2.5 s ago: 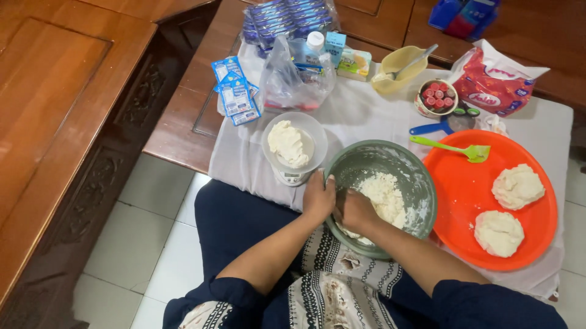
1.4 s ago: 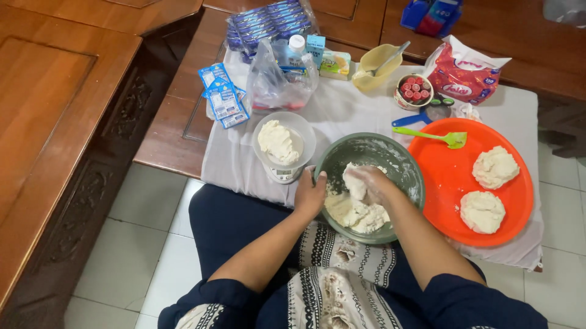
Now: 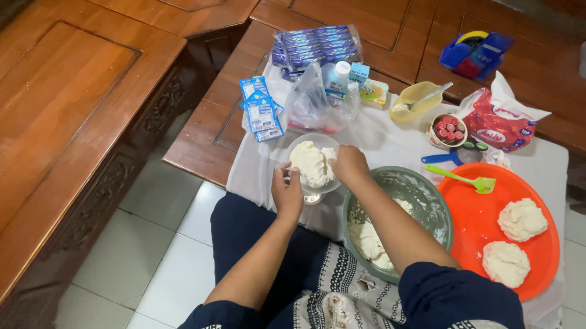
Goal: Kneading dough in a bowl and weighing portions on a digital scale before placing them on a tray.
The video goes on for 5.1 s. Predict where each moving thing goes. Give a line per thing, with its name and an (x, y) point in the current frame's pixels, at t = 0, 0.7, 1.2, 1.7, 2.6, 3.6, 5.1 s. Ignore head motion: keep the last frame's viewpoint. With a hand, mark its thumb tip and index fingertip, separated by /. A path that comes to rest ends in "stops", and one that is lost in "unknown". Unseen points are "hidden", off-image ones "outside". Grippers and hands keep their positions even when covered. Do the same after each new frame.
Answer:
small dough lump: (329, 160) (333, 164) (333, 164) (332, 161) (399, 209) (399, 218) hidden
left hand: (297, 169)/(291, 163) (295, 169)/(289, 162) (293, 169)/(288, 162) (293, 166)/(287, 159) (302, 171)/(298, 163) (294, 168)/(290, 162) (358, 165)/(357, 157)
right hand: (333, 161)/(340, 155) (403, 230)/(402, 223) (379, 205)/(383, 198) (334, 164)/(347, 160) (406, 205)/(403, 202) (392, 226)/(395, 208) (419, 231)/(417, 221)

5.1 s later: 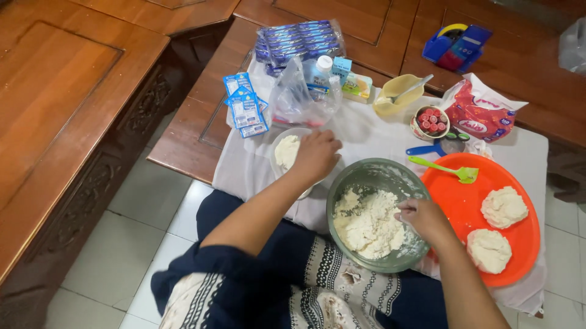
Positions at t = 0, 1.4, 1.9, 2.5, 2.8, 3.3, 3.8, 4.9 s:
left hand: (339, 157)/(337, 150) (346, 163)/(339, 162) (363, 157)/(365, 153) (348, 195)/(353, 180) (270, 149)/(266, 140) (269, 153)/(261, 146) stops
right hand: (400, 220)/(399, 211) (424, 227)/(426, 215) (420, 230)/(423, 214) (396, 218)/(397, 207) (390, 210)/(390, 200) (388, 211)/(388, 201) (373, 217)/(379, 202) (391, 216)/(389, 208)

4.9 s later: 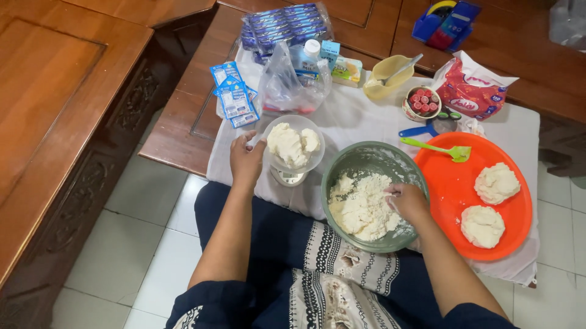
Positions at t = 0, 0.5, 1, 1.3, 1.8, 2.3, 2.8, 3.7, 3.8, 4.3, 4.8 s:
clear plastic scale bowl: (293, 143) (292, 145) (295, 142) (295, 143) (295, 143) (294, 144) (290, 145) (303, 146) (296, 147) (321, 139) (422, 164)
large dough portion: (286, 144) (286, 144) (286, 144) (286, 144) (286, 144) (286, 144) (282, 144) (298, 149) (291, 151) (323, 140) (413, 157)
left hand: (264, 141)/(255, 134) (262, 141)/(252, 134) (258, 138)/(248, 132) (261, 139)/(253, 133) (264, 138)/(255, 131) (266, 150)/(256, 142) (268, 154)/(262, 145) (274, 148)/(267, 139) (265, 151)/(257, 142) (294, 146)/(288, 134) (401, 166)/(391, 151)
right hand: (391, 200)/(388, 192) (325, 148)/(326, 140) (337, 137)/(336, 134) (402, 207)/(394, 201) (392, 213)/(392, 203) (375, 192)/(379, 181) (288, 148)/(300, 136) (324, 141)/(328, 133) (321, 139)/(324, 131) (322, 140)/(336, 122) (406, 170)/(421, 152)

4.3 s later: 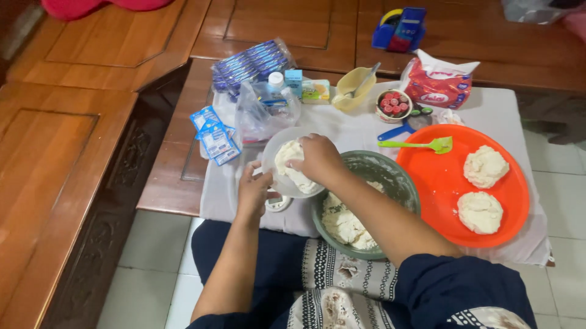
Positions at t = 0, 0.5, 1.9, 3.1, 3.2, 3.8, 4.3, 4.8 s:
clear plastic scale bowl: (295, 162) (397, 164) (376, 147) (406, 142) (400, 140) (401, 137) (425, 143) (431, 141)
large dough portion: (292, 164) (386, 159) (406, 179) (418, 176) stops
small dough lump: hidden hidden (395, 145) (438, 147) (455, 156) (420, 183) (434, 178) (434, 178)
left hand: (270, 175)/(264, 164) (375, 171)/(365, 159) (352, 156)/(345, 143) (384, 155)/(371, 140) (378, 152)/(364, 138) (379, 148)/(365, 133) (407, 148)/(405, 127) (415, 152)/(413, 125)
right hand: (292, 164)/(303, 145) (383, 174)/(393, 154) (407, 163)/(417, 165) (436, 149)/(446, 136) (449, 155)/(457, 147) (422, 180)/(426, 176) (460, 144)/(461, 137) (422, 161)/(427, 148)

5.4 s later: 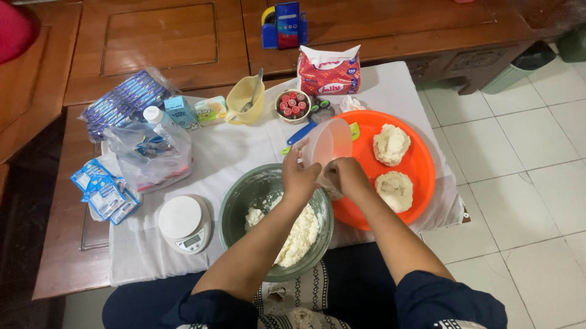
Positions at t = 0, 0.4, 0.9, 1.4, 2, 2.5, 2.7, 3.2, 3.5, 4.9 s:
clear plastic scale bowl: (328, 151) (327, 149) (353, 165) (338, 146) (290, 145) (183, 204) (179, 213) stops
left hand: (317, 165)/(308, 140) (316, 166)/(310, 135) (335, 192)/(347, 168) (321, 176)/(328, 145) (275, 173)/(256, 141) (173, 232)/(153, 225) (164, 238)/(159, 228) (161, 239)/(140, 235) (250, 255)/(238, 242) (238, 220)/(225, 196)
right hand: (330, 175)/(326, 174) (351, 176)/(350, 172) (355, 184)/(353, 177) (352, 206)/(345, 204) (355, 177)/(349, 173) (350, 190)/(352, 182) (341, 189)/(342, 184) (319, 199)/(320, 193) (290, 221)/(288, 214) (249, 238)/(245, 213)

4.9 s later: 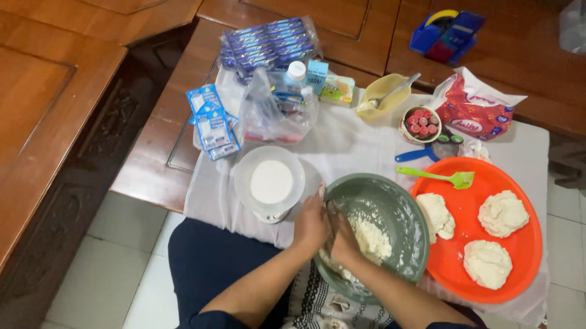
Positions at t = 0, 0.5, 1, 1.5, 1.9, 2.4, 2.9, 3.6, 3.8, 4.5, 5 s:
green mixing bowl: (371, 238) (371, 234) (366, 246) (372, 222) (370, 232) (370, 224) (371, 220) (370, 222) (372, 220) (371, 243) (367, 241)
crumbly dough mass: (363, 242) (361, 244) (344, 256) (359, 235) (358, 237) (355, 235) (356, 235) (356, 235) (358, 231) (357, 239) (354, 247)
left hand: (324, 212)/(322, 183) (319, 216)/(321, 188) (315, 211)/(319, 190) (316, 210)/(320, 187) (317, 212)/(315, 194) (321, 204)/(323, 187) (321, 202)/(317, 187) (323, 200)/(324, 188) (323, 200)/(322, 188) (321, 206)/(315, 192) (322, 198)/(318, 184)
right hand: (319, 232)/(323, 205) (318, 214)/(317, 214) (327, 235)/(328, 229) (315, 231)/(315, 225) (322, 218)/(330, 223) (324, 232)/(319, 220) unknown

